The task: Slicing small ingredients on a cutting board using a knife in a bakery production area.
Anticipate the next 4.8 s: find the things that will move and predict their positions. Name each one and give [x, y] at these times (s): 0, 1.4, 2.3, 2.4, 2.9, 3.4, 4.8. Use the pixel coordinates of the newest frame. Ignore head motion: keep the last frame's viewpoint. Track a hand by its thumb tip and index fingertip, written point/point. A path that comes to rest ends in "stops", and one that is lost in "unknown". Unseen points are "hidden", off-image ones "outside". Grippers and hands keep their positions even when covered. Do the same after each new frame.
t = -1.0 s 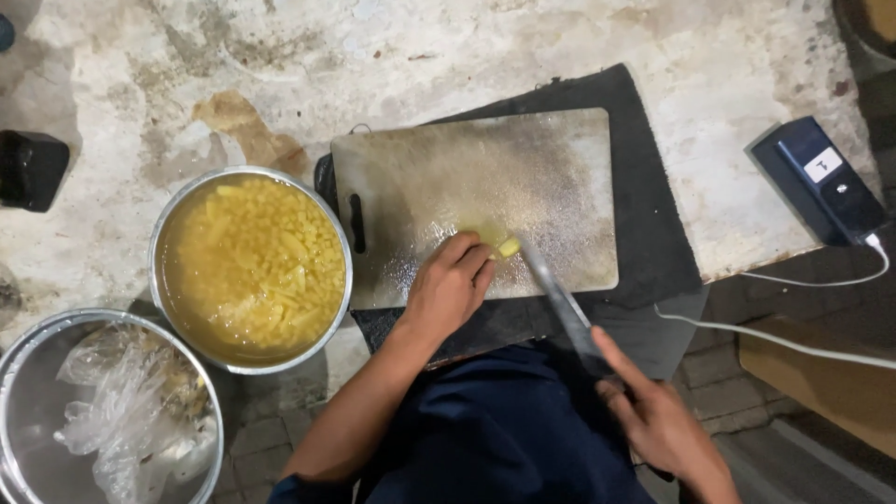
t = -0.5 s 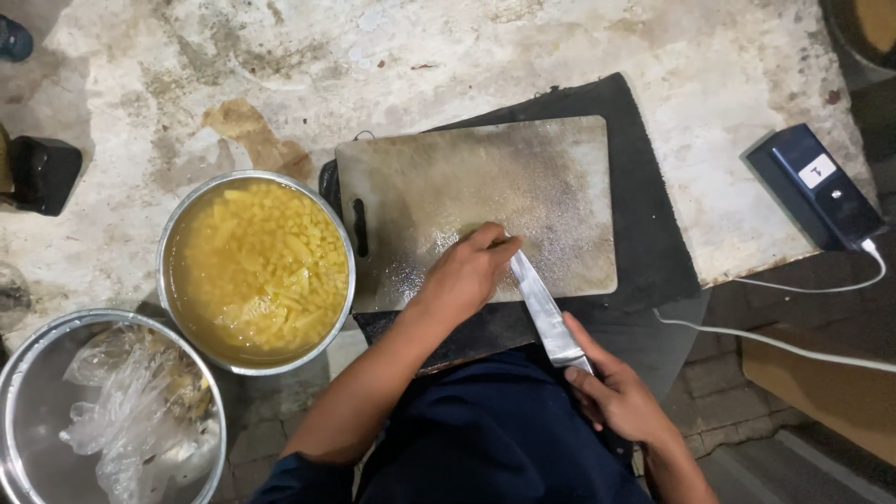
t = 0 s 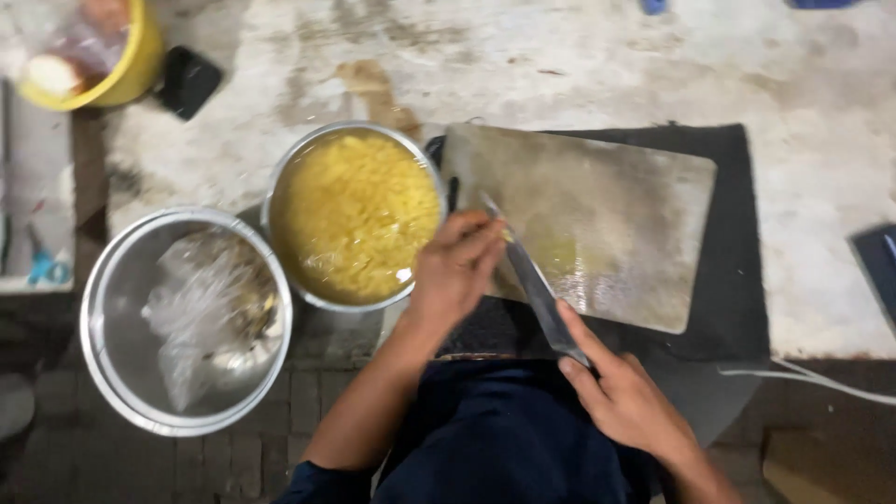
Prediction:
large steel chef's knife: [549, 314] [634, 316] [615, 315] [616, 316] [638, 316] [628, 334] [613, 329]
bunch of yellow potato strips: hidden hidden hidden hidden [458, 210] [589, 252] [583, 254]
left hand: [499, 242]/[504, 225] [369, 210]/[366, 221] [379, 227]/[379, 230] [375, 230]/[371, 242] [460, 224]/[463, 205] [574, 265]/[585, 249] [570, 265]/[578, 262]
right hand: [566, 365]/[559, 300] [633, 377]/[658, 312] [621, 378]/[638, 312] [622, 381]/[639, 314] [640, 380]/[653, 319] [635, 406]/[645, 343] [617, 390]/[626, 325]

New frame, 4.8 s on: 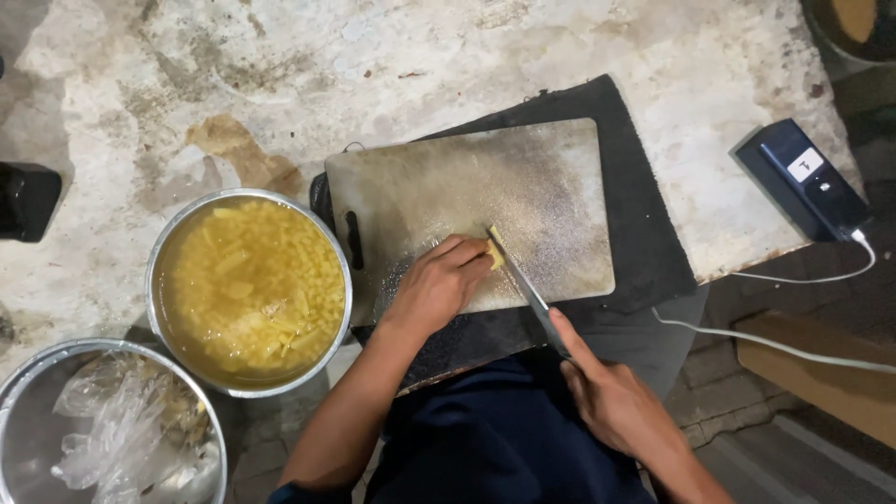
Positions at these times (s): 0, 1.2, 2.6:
left hand: [485, 268]/[490, 262] [510, 279]/[498, 252] [497, 280]/[495, 265]
right hand: [565, 375]/[555, 309] [576, 393]/[565, 328] [573, 384]/[558, 320]

